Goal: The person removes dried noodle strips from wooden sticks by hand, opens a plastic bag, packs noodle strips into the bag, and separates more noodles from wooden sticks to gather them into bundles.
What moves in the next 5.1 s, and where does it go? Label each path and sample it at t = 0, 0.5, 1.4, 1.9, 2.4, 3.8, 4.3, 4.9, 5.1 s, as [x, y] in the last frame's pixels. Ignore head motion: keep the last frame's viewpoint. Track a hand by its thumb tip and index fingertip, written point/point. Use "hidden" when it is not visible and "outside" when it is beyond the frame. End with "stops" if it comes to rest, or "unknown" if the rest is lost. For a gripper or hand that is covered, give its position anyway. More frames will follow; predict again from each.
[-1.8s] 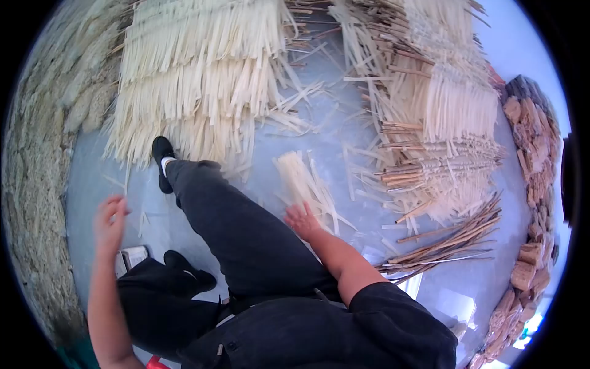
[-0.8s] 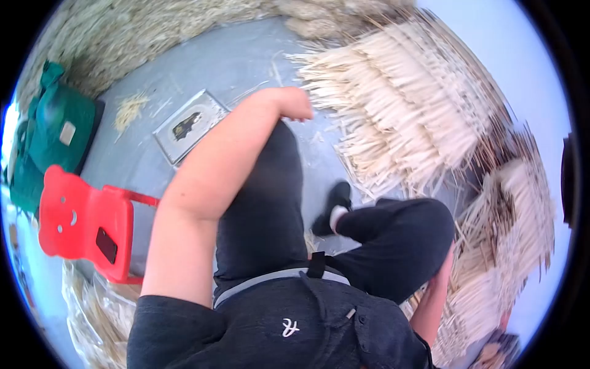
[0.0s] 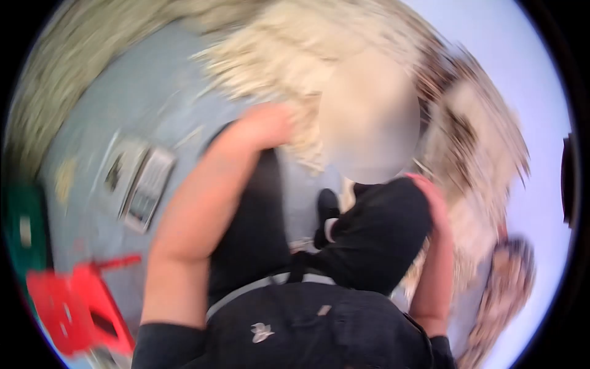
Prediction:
long wooden stick: hidden hidden [474, 199] [481, 202] [451, 199] [386, 146] [365, 150] [374, 151] [364, 139]
bunch of dried noodle strips: hidden hidden [473, 207] [477, 210] [458, 207] [372, 143] [356, 150] [363, 151] [353, 139]

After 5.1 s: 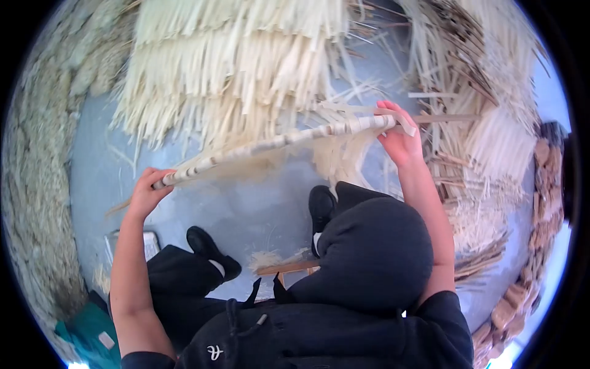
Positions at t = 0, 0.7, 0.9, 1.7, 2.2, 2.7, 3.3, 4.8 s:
long wooden stick: [297, 137] [277, 150] [283, 145] [271, 152] [255, 150] [209, 161] [239, 177] [237, 189]
bunch of dried noodle strips: [277, 150] [270, 157] [273, 156] [264, 159] [260, 156] [207, 180] [236, 202] [221, 207]
left hand: [169, 190]/[171, 172] [148, 201]/[146, 202] [148, 189]/[156, 186] [164, 184]/[175, 175] [188, 166]/[213, 150] [122, 179]/[148, 162] [202, 173]/[186, 169] [260, 189]/[263, 183]
right hand: [400, 109]/[388, 101] [401, 115]/[391, 111] [420, 113]/[391, 106] [378, 118]/[356, 115] [338, 117]/[314, 116] [280, 144]/[255, 157] [316, 144]/[314, 145] [294, 188]/[304, 186]

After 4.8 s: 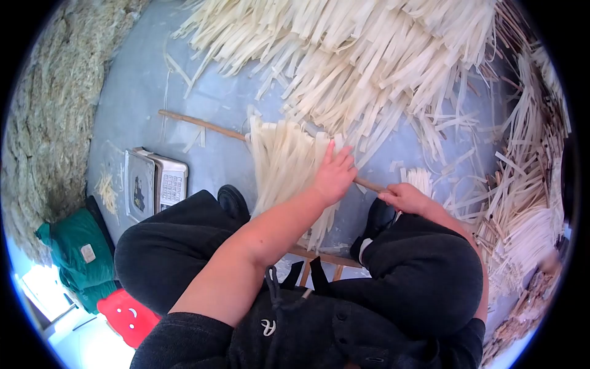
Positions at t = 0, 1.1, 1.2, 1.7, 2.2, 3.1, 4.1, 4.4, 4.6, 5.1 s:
long wooden stick: [318, 164] [374, 166] [380, 168] [458, 209] [500, 288] outside outside outside outside hidden
bunch of dried noodle strips: [290, 175] [270, 161] [270, 161] [259, 157] [270, 233] stops
stack of plastic bags: hidden hidden hidden hidden [379, 343] [379, 343] [379, 343] [379, 343] [380, 338] [426, 326]
left hand: [345, 176]/[349, 170] [316, 151]/[325, 143] [314, 149]/[324, 140] [311, 151]/[318, 137] [382, 189]/[375, 178] [424, 367]/[428, 355] [492, 324]/[494, 313] [489, 326]/[490, 317] [488, 327]/[490, 319] [492, 329]/[494, 321]
right hand: [382, 194]/[389, 194] [405, 186]/[411, 182] [426, 193]/[431, 190] [515, 253]/[519, 246] [534, 296]/[541, 293] [444, 354]/[445, 352] [364, 308]/[375, 311] [366, 308]/[376, 310] [364, 313]/[369, 309] [446, 362]/[451, 354]

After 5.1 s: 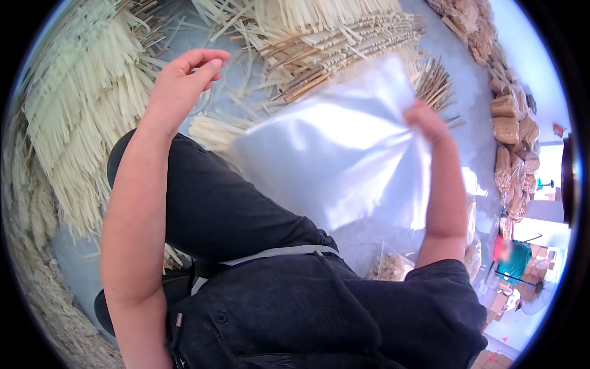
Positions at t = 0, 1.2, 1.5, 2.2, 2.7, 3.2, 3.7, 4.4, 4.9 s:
stack of plastic bags: [336, 148] [351, 129] stops
clear plastic bag: hidden [343, 108] [329, 95] [61, 251] [62, 251] [66, 225] [76, 228] [83, 232] [81, 233]
left hand: [217, 62]/[226, 58] [203, 66]/[212, 62] [190, 58]/[200, 51] [59, 249]/[75, 246] [62, 264]/[65, 255] [78, 231]/[77, 219] [78, 231]/[84, 225] [87, 232]/[90, 228] [86, 233]/[88, 227]
right hand: [407, 119]/[399, 111] [309, 120]/[316, 124] [322, 77]/[322, 80] [71, 260]/[70, 256] [73, 236]/[70, 229] [75, 224]/[78, 222] [79, 234]/[82, 228] [87, 232]/[91, 222] [84, 230]/[86, 223]

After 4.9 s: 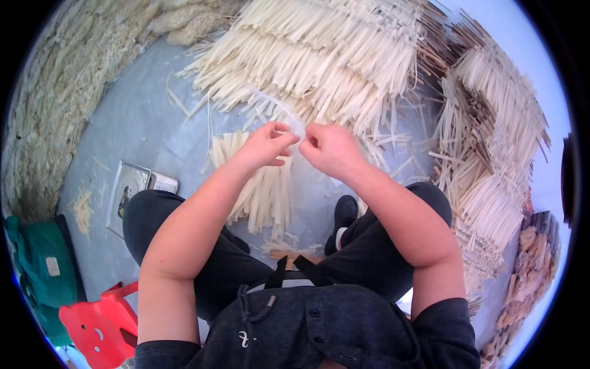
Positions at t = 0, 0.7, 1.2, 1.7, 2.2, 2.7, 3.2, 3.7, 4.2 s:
clear plastic bag: [288, 129] [282, 140] [289, 151] [281, 149] [297, 133] [288, 150] [288, 141] [297, 145] [305, 149]
left hand: [289, 136]/[288, 132] [289, 122]/[287, 118] [281, 113]/[278, 113] [262, 105]/[259, 105] [274, 129]/[273, 135] [274, 126]/[276, 132] [263, 118]/[249, 111] [257, 121]/[255, 106] [254, 119]/[258, 109]
right hand: [309, 142]/[315, 143] [321, 119]/[325, 120] [324, 119]/[328, 110] [321, 128]/[319, 117] [320, 118]/[321, 108] [291, 151]/[290, 146] [308, 150]/[309, 148] [286, 170]/[289, 167] [295, 167]/[289, 162]

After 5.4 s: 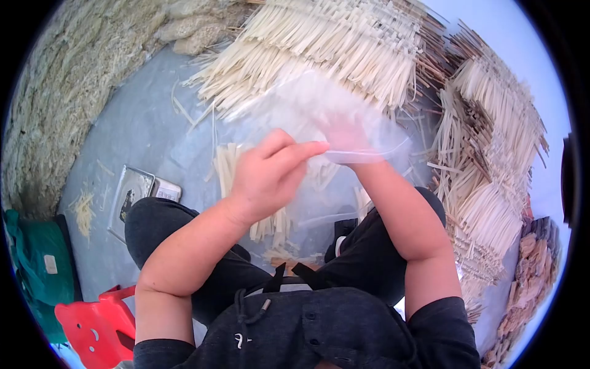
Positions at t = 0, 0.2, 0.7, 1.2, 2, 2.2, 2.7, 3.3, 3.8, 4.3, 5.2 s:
clear plastic bag: [323, 138] [311, 155] [305, 145] [309, 127] [334, 178] [340, 177] [329, 159] [339, 157] [334, 160] [308, 169] [313, 175]
left hand: [303, 161]/[321, 147] [268, 129]/[281, 115] [263, 121]/[267, 108] [264, 120]/[268, 107] [309, 157]/[320, 146] [316, 155]/[325, 143] [430, 299]/[434, 285] [437, 300]/[449, 285] [436, 306]/[447, 294] [450, 324]/[456, 310] [474, 299]/[476, 291]
right hand: [315, 149]/[314, 117] [303, 168]/[300, 132] [296, 163]/[306, 126] [328, 111]/[347, 86] [314, 115]/[312, 126] [316, 116]/[315, 125] [320, 105]/[317, 110] [320, 115]/[319, 120] [322, 115]/[319, 120] [302, 117]/[301, 117] [308, 115]/[306, 121]

